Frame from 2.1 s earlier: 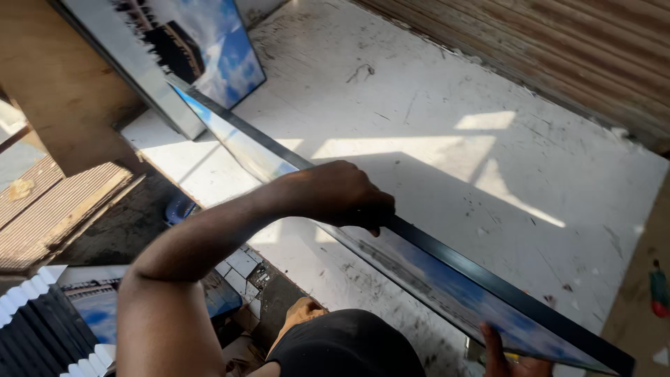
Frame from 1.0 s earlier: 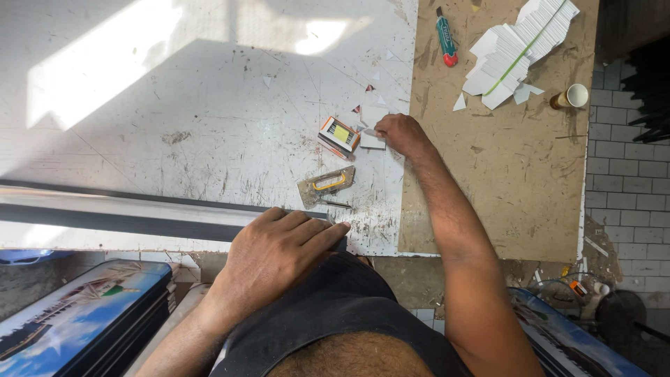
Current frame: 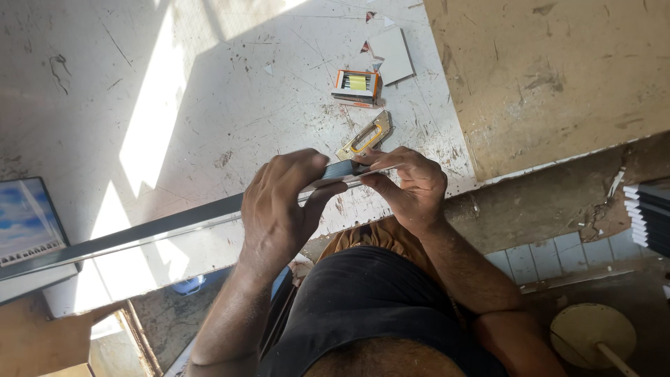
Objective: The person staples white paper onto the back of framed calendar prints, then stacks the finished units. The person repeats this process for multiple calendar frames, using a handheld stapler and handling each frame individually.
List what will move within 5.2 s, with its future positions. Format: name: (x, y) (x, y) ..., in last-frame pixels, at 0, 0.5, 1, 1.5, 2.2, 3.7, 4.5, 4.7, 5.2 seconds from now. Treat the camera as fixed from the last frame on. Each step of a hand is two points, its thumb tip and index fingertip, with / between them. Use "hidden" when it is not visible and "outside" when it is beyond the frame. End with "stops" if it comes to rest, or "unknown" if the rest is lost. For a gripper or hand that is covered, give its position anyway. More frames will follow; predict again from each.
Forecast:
black-framed mosque print: (157, 230) (145, 236) (130, 241) (149, 241) (182, 236) (187, 235) (281, 222) (238, 253) (169, 289)
metal and yellow staple gun: (365, 137) (365, 137) (365, 137) (359, 166) (370, 222) (334, 146) stops
white paper corner protector: (354, 172) (344, 174) (331, 209) (316, 232) (315, 250) (319, 224) hidden hidden hidden
white paper corner protector: hidden hidden hidden hidden hidden (405, 47) (341, 129) (309, 149) (161, 271)
left hand: (344, 188)/(316, 164) (330, 189)/(318, 177) (321, 227)/(318, 200) (316, 248)/(309, 224) (306, 252)/(304, 236) (195, 243)/(180, 230) (225, 235)/(219, 227) (177, 271)/(165, 260) (185, 282)/(154, 261)
right hand: (366, 179)/(373, 166) (355, 184)/(358, 167) (310, 196)/(325, 208) (354, 177)/(351, 164) (340, 210)/(344, 200) (425, 48)/(426, 42) (357, 131)/(376, 124) (321, 154)/(333, 144) (161, 279)/(141, 275)

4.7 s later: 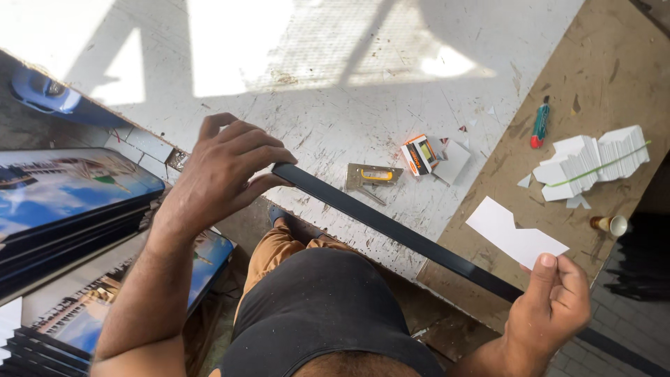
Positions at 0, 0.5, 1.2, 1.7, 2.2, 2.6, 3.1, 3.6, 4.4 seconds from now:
black-framed mosque print: (440, 257) (302, 207) (244, 181) (248, 212) (254, 207) (283, 204) (282, 191) (283, 224) (425, 205)
metal and yellow staple gun: (373, 177) (373, 177) (373, 177) (373, 177) (393, 174) (381, 188) (362, 266) (399, 164) hidden
white paper corner protector: (515, 235) (295, 178) (258, 159) (275, 203) (235, 226) (252, 232) (256, 239) (264, 246) (353, 148)
left hand: (291, 186)/(292, 165) (287, 203)/(272, 151) (247, 179)/(241, 156) (242, 204)/(250, 173) (221, 229)/(245, 217) (236, 235)/(262, 222) (243, 239)/(266, 226) (249, 248)/(272, 234) (285, 181)/(285, 171)
right hand: (547, 257)/(542, 253) (311, 193)/(320, 179) (271, 180)/(275, 161) (301, 187)/(297, 201) (363, 189)/(365, 166) (348, 181)/(359, 183) (296, 228)/(322, 251) (361, 177)/(372, 162) (461, 221)/(482, 210)

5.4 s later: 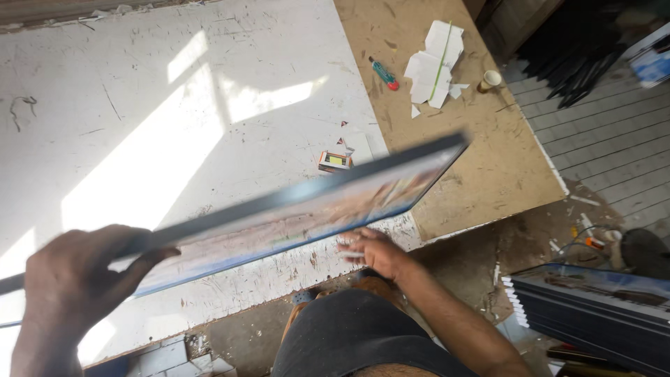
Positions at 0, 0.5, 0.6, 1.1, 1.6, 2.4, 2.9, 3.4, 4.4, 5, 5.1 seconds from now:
black-framed mosque print: (262, 225) (223, 269) (191, 267) (233, 220) (252, 205) (292, 206) (281, 218) (268, 237) (259, 255) (253, 255) (250, 254)
metal and yellow staple gun: hidden (293, 215) (293, 215) (293, 215) (293, 215) (293, 215) (293, 215) (293, 215) (403, 253) (351, 250) (330, 242)
white paper corner protector: hidden hidden hidden (354, 161) (387, 142) (394, 180) (403, 213) (408, 236) (393, 253) stops
left hand: (161, 256)/(143, 249) (226, 276)/(216, 268) (295, 258)/(289, 244) (387, 219)/(386, 204) (395, 196)/(391, 181) (400, 190)/(396, 180) (401, 222)/(397, 211) (404, 246)/(401, 227) (384, 260)/(384, 248) stops
right hand: (355, 243)/(349, 230) (369, 215)/(376, 207) (361, 192)/(367, 178) (361, 170)/(363, 162) (408, 147)/(405, 147) (408, 196)/(414, 186) (403, 209)/(393, 213) (353, 237)/(358, 236) (410, 216)/(392, 227) (359, 242)/(363, 239) (336, 244)/(340, 231)

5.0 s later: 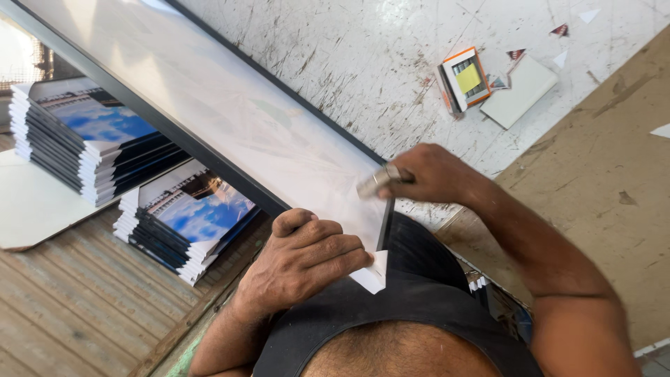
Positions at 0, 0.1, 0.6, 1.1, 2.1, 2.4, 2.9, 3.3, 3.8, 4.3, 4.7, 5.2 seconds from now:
black-framed mosque print: (230, 120) (224, 119) (194, 117) (218, 121) (294, 217) (204, 224) (148, 140) (139, 120) (152, 147) (163, 154) (179, 155) (200, 149)
metal and yellow staple gun: (383, 181) (382, 146) (395, 106) (395, 106) (395, 106) (395, 106) (395, 106) (395, 106) (395, 106) (395, 106) (393, 93) (183, 181)
white paper corner protector: hidden hidden hidden hidden hidden (153, 108) (157, 97) (158, 90) (167, 91) (177, 83) (186, 78) (196, 81)
white paper corner protector: (372, 272) (370, 279) (359, 277) (368, 253) outside outside (9, 223) hidden hidden hidden hidden hidden
white paper corner protector: hidden hidden (512, 86) (613, 129) (472, 222) (298, 184) (158, 140) (146, 132) (174, 149) (154, 181) (161, 190) (172, 198)
left hand: (352, 267)/(367, 259) (351, 271)/(365, 261) (343, 272)/(356, 261) (226, 151)/(218, 121) (144, 60)/(129, 36) (168, 127)/(164, 104) (171, 163)/(138, 96) (162, 137)/(123, 112) (155, 155)/(153, 118) (151, 181)/(164, 169) (153, 186)/(176, 183) (164, 195)/(189, 187)
right hand: (383, 196)/(398, 190) (375, 162)/(398, 150) (471, 128)/(501, 105) (615, 160)/(620, 150) (480, 284)/(500, 280) (287, 229)/(319, 216) (153, 151)/(133, 144) (158, 138)/(138, 131) (196, 131)/(208, 145) (341, 98)/(357, 97) (391, 125)/(400, 98) (183, 187)/(227, 211)

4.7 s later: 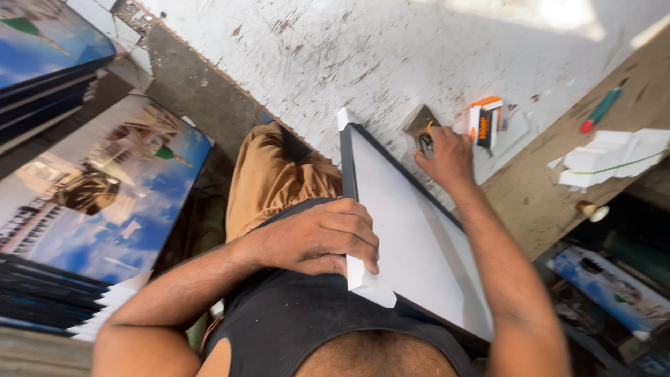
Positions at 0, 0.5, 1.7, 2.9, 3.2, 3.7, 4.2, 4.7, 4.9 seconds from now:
black-framed mosque print: (419, 246) (412, 228) (491, 257) (489, 324) (467, 349) (438, 364) (393, 337) (387, 329) (393, 329)
metal and yellow staple gun: (424, 128) (409, 271) (386, 107) stops
white paper corner protector: (345, 117) (341, 116) (389, 126) (518, 323) (533, 345) (458, 371) (416, 367) (405, 364) (410, 363)
white paper corner protector: (370, 283) (365, 286) (362, 257) outside outside hidden hidden hidden hidden
left hand: (349, 279)/(371, 268) (347, 284)/(370, 265) (363, 245)/(366, 233) unknown
right hand: (416, 154)/(429, 134) (426, 280)/(412, 281) outside (465, 375)/outside outside outside (381, 352)/(375, 356) (382, 340)/(378, 345) (388, 341)/(384, 345)

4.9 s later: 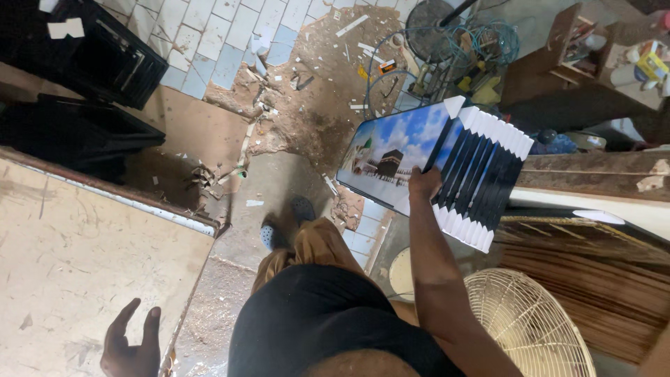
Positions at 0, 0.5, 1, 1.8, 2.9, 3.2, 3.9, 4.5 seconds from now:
black-framed mosque print: (396, 155) (381, 145) hidden hidden hidden hidden hidden hidden
white paper corner protector: (453, 106) (446, 93) hidden hidden hidden hidden hidden hidden
left hand: (157, 310)/(135, 305) (151, 363)/(124, 362) outside outside unknown
right hand: (415, 162)/(425, 163) (393, 154)/(416, 139) (206, 267)/(200, 254) outside outside outside outside outside

